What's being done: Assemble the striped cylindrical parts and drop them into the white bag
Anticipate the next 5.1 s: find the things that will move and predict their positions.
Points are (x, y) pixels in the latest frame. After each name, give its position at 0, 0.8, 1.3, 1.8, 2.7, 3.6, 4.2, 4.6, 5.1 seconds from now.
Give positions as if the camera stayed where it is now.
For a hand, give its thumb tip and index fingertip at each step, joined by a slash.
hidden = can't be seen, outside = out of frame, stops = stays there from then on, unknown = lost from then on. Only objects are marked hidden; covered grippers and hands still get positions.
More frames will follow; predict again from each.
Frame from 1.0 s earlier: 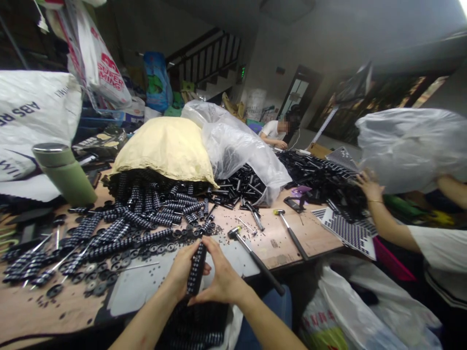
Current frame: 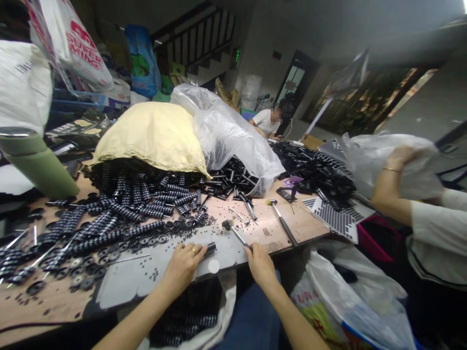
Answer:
small mallet with black handle: (244, 244) (210, 272) (236, 239) (243, 247) (243, 247) (243, 247) (243, 247) (240, 245) (221, 279)
striped cylindrical roller: hidden hidden hidden (168, 245) (182, 244) (180, 266) (195, 256) stops
black plastic roller holder: hidden hidden hidden hidden (193, 253) (185, 264) (197, 255) stops
left hand: (196, 257)/(210, 248) (208, 264)/(213, 248) (150, 226)/(150, 225) (162, 251)/(167, 242) (195, 238)/(191, 237) (185, 239)/(189, 241) (196, 261)/(200, 241) (185, 268)/(203, 255) (189, 266)/(199, 253)
right hand: (248, 249)/(249, 254) (219, 277)/(217, 285) (242, 230)/(242, 229) (251, 210)/(250, 209) (191, 275)/(195, 225) (177, 298)/(186, 234) (191, 277)/(199, 238) (242, 248)/(249, 246) (233, 287)/(234, 299)

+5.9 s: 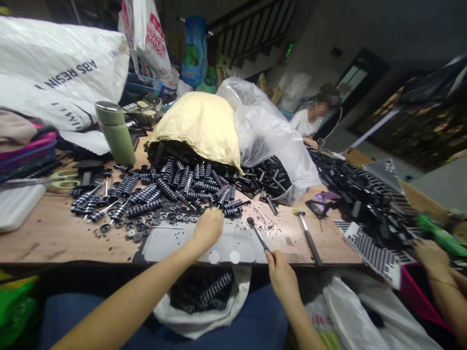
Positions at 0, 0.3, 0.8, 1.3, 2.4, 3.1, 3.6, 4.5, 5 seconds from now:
small mallet with black handle: (263, 244) (267, 240) (276, 249) stops
striped cylindrical roller: hidden hidden (212, 219) (205, 242) (225, 234) (225, 233) (203, 231) (219, 228) (218, 226)
left hand: (224, 222)/(222, 222) (220, 205)/(221, 208) (203, 225)/(203, 230) (194, 242)/(199, 229) (226, 237)/(231, 231) (226, 235)/(229, 222) (208, 217)/(211, 218) (225, 229)/(226, 221) (222, 228)/(224, 220)
right hand: (266, 255)/(268, 262) (268, 230)/(268, 230) (256, 213)/(253, 213) (233, 221)/(230, 218) (235, 233)/(236, 227) (232, 233)/(229, 226) (238, 215)/(236, 212) (227, 227)/(226, 223) (244, 210)/(242, 202)

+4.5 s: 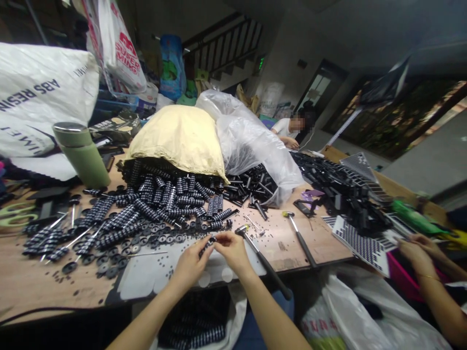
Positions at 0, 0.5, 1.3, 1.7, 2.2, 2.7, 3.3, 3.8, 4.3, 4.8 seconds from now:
small mallet with black handle: (263, 262) (263, 262) (263, 262) (263, 262) (263, 262) (263, 262) (261, 253) (252, 273) (240, 263) (265, 261)
striped cylindrical roller: (207, 245) (205, 243) (202, 233) (210, 253) (209, 261) (209, 262) (217, 260) (213, 259) (218, 273) hidden
black plastic roller holder: hidden hidden (214, 225) (218, 243) (213, 261) (213, 262) (222, 257) hidden hidden hidden
left hand: (212, 246)/(214, 235) (210, 245)/(212, 235) (216, 237)/(212, 239) (214, 251)/(219, 247) (216, 237)/(220, 236) (215, 240)/(219, 244) (211, 263)/(222, 256) (222, 275)/(223, 256) (215, 266)/(222, 258) (195, 211)/(195, 208)
right hand: (215, 243)/(214, 238) (232, 221)/(229, 213) (230, 222)/(221, 222) (225, 234)/(213, 247) (213, 289)/(220, 234) (207, 289)/(218, 235) (258, 257)/(262, 255) (256, 286)/(249, 295) (248, 273)/(247, 285) (266, 216)/(265, 214)

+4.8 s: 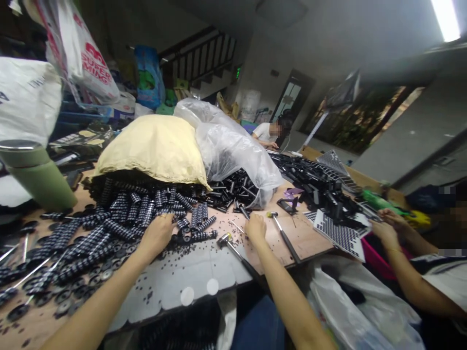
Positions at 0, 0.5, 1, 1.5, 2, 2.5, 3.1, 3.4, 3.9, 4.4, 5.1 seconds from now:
small mallet with black handle: (244, 262) (244, 262) (244, 262) (244, 262) (244, 262) (238, 266) (228, 281) (200, 296) (223, 269) (241, 254) (252, 265)
striped cylindrical roller: hidden (185, 246) (181, 264) (181, 287) (186, 291) (194, 273) (191, 271) (182, 279) (191, 287) hidden hidden
black plastic roller holder: hidden (200, 244) (206, 260) (186, 287) (190, 289) (198, 269) hidden hidden hidden hidden hidden
left hand: (174, 225)/(174, 223) (201, 244)/(197, 248) (185, 263)/(188, 257) (189, 257)/(193, 253) (194, 259)/(198, 260) (189, 284)/(201, 269) (195, 285)/(201, 266) (208, 299)/(202, 268) (189, 275)/(196, 266) (152, 210)/(156, 207) (205, 245)/(199, 248)
right hand: (249, 222)/(248, 220) (199, 259)/(202, 246) (191, 283)/(214, 240) (181, 323)/(189, 252) (182, 322)/(192, 254) (218, 278)/(228, 254) (231, 287)/(230, 297) (208, 310)/(203, 309) (228, 276)/(229, 284) (243, 230)/(241, 228) (207, 248)/(204, 247)

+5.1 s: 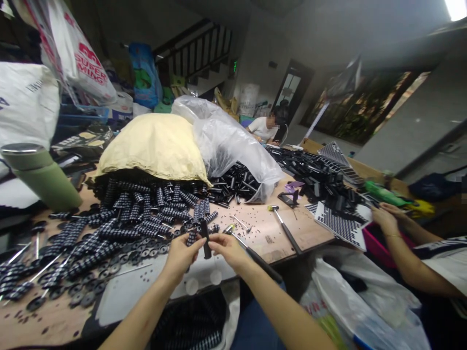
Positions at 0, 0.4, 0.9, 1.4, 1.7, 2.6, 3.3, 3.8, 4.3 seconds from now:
small mallet with black handle: (254, 255) (254, 255) (254, 255) (254, 255) (254, 255) (234, 276) (249, 248) hidden hidden
striped cylindrical roller: (192, 237) (197, 255) (193, 271) (196, 271) (197, 269) (197, 264) (201, 276) (199, 286) (199, 286)
black plastic roller holder: (205, 239) (205, 247) (198, 270) (200, 271) (200, 268) (204, 260) hidden hidden hidden
left hand: (207, 236)/(202, 239) (203, 253)/(204, 251) (198, 244)/(203, 240) (202, 246)/(205, 247) (203, 253)/(205, 246) (196, 271)/(209, 259) (191, 256)/(197, 249) (182, 218)/(185, 215) (194, 233)/(191, 228)
right hand: (210, 239)/(208, 238) (209, 237)/(203, 247) (198, 300)/(202, 239) (195, 303)/(202, 240) (194, 298)/(202, 241) (243, 283)/(242, 294) (254, 256)/(257, 263) (235, 209)/(234, 209) (218, 225)/(218, 231)

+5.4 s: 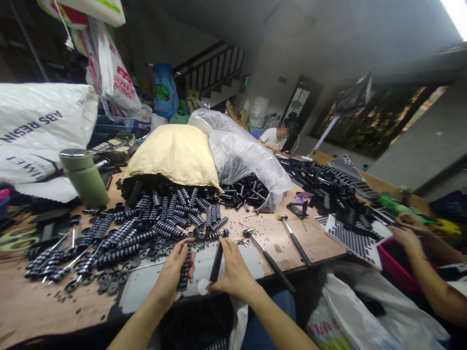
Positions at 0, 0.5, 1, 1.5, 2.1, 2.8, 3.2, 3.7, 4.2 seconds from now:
small mallet with black handle: (269, 259) (269, 259) (269, 259) (269, 259) (252, 255) (201, 296) (235, 261) (240, 251) hidden
striped cylindrical roller: (185, 267) (190, 269) (201, 273) (206, 264) (200, 270) (198, 270) (206, 284) hidden hidden
black plastic roller holder: (217, 263) (221, 269) (205, 273) (210, 260) (206, 266) hidden hidden hidden hidden
left hand: (191, 247)/(193, 241) (197, 244)/(202, 240) (210, 247)/(209, 249) (212, 263)/(214, 252) (192, 276)/(206, 265) (210, 290)/(209, 263) (202, 284)/(210, 268) (133, 253)/(132, 250) (160, 252)/(157, 255)
right hand: (209, 293)/(220, 239) (215, 300)/(224, 243) (198, 308)/(210, 242) (198, 294)/(210, 248) (256, 264)/(254, 270) (211, 301)/(210, 312) (241, 272)/(241, 278) (232, 237)/(233, 236) (219, 206)/(222, 202)

